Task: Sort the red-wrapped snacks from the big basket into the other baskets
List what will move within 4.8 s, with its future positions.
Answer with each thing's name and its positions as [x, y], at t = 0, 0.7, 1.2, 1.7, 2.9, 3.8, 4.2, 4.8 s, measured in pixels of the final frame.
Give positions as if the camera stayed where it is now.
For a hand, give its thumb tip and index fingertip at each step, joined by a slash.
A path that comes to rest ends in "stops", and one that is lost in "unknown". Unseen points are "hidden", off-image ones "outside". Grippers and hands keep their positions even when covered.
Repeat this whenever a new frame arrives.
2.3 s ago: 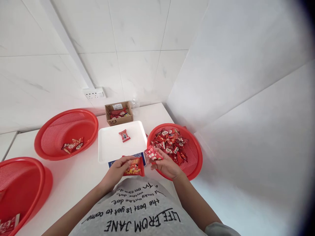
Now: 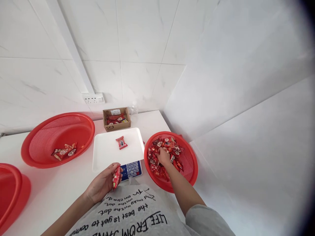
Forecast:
red packet with white dots: hidden hidden hidden hidden hidden [159, 174] [141, 193] [133, 171]
orange-red packet with gold edges: hidden [136, 163] [131, 182] [116, 166] [116, 166] [120, 165] [125, 170] [106, 163]
red packet with white lettering: [117, 177] [125, 185] [113, 200] [107, 188] [109, 187] [112, 187] [117, 192] [100, 184]
left hand: [119, 166]/[120, 166] [136, 170]/[143, 167] [130, 169]/[131, 188] [116, 164]/[121, 171] [116, 164]/[119, 171] [120, 164]/[125, 173] [124, 166]/[125, 178] [105, 162]/[111, 166]
right hand: [157, 153]/[157, 150] [134, 171]/[133, 164] [140, 177]/[128, 168] [152, 164]/[149, 160] [159, 160]/[156, 158] [153, 163]/[149, 160] [131, 178]/[130, 181] [135, 172]/[137, 157]

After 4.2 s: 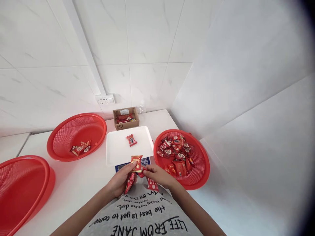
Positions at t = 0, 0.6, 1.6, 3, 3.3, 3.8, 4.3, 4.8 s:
red packet with white dots: [153, 185] [145, 164] [139, 145] stops
orange-red packet with gold edges: [137, 163] [119, 157] [130, 167] [128, 162] stops
red packet with white lettering: [130, 182] [114, 175] [119, 187] [122, 181] stops
left hand: [136, 159]/[137, 170] [118, 156]/[123, 159] [128, 163]/[129, 177] [129, 160]/[131, 173] [130, 160]/[132, 172] [128, 160]/[131, 173] [131, 159]/[132, 173] [131, 161]/[134, 172]
right hand: [142, 171]/[141, 173] [147, 164]/[147, 152] [132, 171]/[127, 171] [161, 158]/[158, 153] [163, 155]/[163, 152] unknown

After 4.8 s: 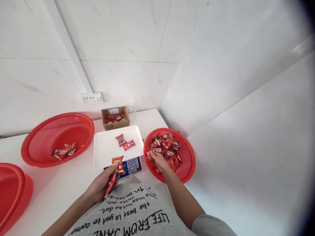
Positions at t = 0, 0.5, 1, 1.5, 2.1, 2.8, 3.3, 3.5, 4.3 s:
orange-red packet with gold edges: [118, 164] [117, 165] [119, 165] [118, 165] [115, 166] [110, 167] [111, 170] [111, 170] [114, 166]
left hand: [119, 162]/[123, 174] [118, 163]/[120, 175] [120, 162]/[120, 175] [119, 163]/[122, 175] [117, 163]/[120, 174] [113, 163]/[115, 170] [113, 166]/[115, 173] [114, 166]/[116, 173] [117, 163]/[118, 168]
right hand: [151, 150]/[149, 155] [159, 152]/[160, 146] [161, 156]/[160, 153] [157, 156]/[161, 152] [161, 155]/[163, 152] [131, 151]/[131, 149] [135, 154]/[135, 145] [132, 161]/[130, 152] [131, 152]/[129, 148]

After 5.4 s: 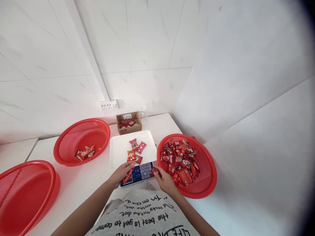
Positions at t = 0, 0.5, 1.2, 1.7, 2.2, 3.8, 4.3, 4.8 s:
dark red packet with white emblem: [157, 172] [150, 176] [132, 173] [132, 173] [135, 172] hidden hidden hidden
red packet with white lettering: [127, 176] [132, 183] [124, 183] [125, 183] [127, 182] hidden hidden hidden
red plastic basket: [82, 142] [82, 142] [82, 142] [82, 142] [82, 142] hidden outside outside
red plastic basket: [25, 197] [25, 197] [25, 197] [25, 197] [25, 197] [25, 197] [47, 162] [54, 151]
bunch of red snack packets: hidden hidden hidden hidden [174, 165] [169, 176] stops
left hand: [135, 161]/[135, 163] [140, 167]/[142, 171] [131, 166]/[134, 169] [130, 166]/[132, 170] [133, 165]/[134, 170] unknown
right hand: [154, 172]/[151, 167] [150, 174]/[147, 166] [170, 174]/[173, 162] [173, 170]/[173, 167] [171, 163]/[170, 160] [169, 171]/[170, 167] stops

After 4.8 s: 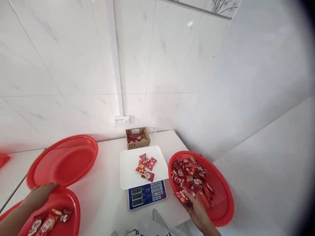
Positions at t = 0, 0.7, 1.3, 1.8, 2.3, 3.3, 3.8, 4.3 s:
small red candy packet with black and white print: [144, 159] [144, 159] [144, 159] [144, 159] [132, 157] [106, 153] [102, 161] [102, 161]
red packet with white dots: [151, 163] [151, 163] [151, 163] [151, 163] [152, 160] [125, 161] [110, 162] [110, 162]
orange-red packet with gold edges: [141, 168] [141, 168] [142, 168] [116, 169] [89, 171] stops
dark red packet with white emblem: [148, 176] [148, 176] [148, 176] [148, 176] [152, 167] [128, 161] [116, 157] [116, 157]
red plastic basket: [64, 163] [87, 158] [95, 156] stops
bunch of red snack packets: [184, 196] [181, 191] [177, 187] [178, 187] [177, 187] [178, 186] [169, 192] [155, 195]
left hand: [48, 197]/[59, 187] [100, 176]/[102, 170] [144, 175]/[147, 165] [120, 159]/[117, 153] [156, 175]/[154, 160] [112, 152]/[106, 148] [176, 190]/[177, 184] [161, 194]/[158, 192]
right hand: [184, 190]/[184, 187] [180, 186]/[182, 184] [175, 183]/[177, 181] [177, 182]/[177, 181] [178, 182]/[178, 180] [178, 182]/[178, 179] [164, 189]/[163, 185] [168, 191]/[167, 194]

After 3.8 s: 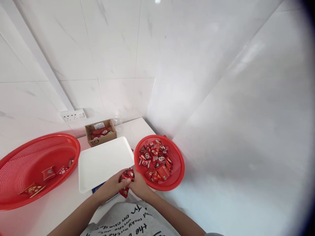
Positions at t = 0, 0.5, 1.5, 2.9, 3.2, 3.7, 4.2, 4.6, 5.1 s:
bunch of red snack packets: [126, 182] [113, 189] [111, 192] [108, 190] [111, 189] [109, 190] [114, 190] [118, 190] [108, 190]
red packet with gold label: hidden hidden hidden hidden hidden hidden [155, 157] [129, 175] [117, 161]
left hand: [131, 178]/[135, 171] [119, 186]/[119, 184] [114, 180]/[114, 180] [113, 177]/[111, 178] [116, 176]/[114, 177] [115, 178]/[114, 179] unknown
right hand: [122, 180]/[122, 176] [126, 180]/[127, 183] [153, 158]/[156, 150] [155, 162]/[151, 158] [158, 168]/[153, 167] [155, 162]/[151, 155] [159, 155]/[156, 154] [128, 177]/[125, 172] [127, 158]/[125, 154]

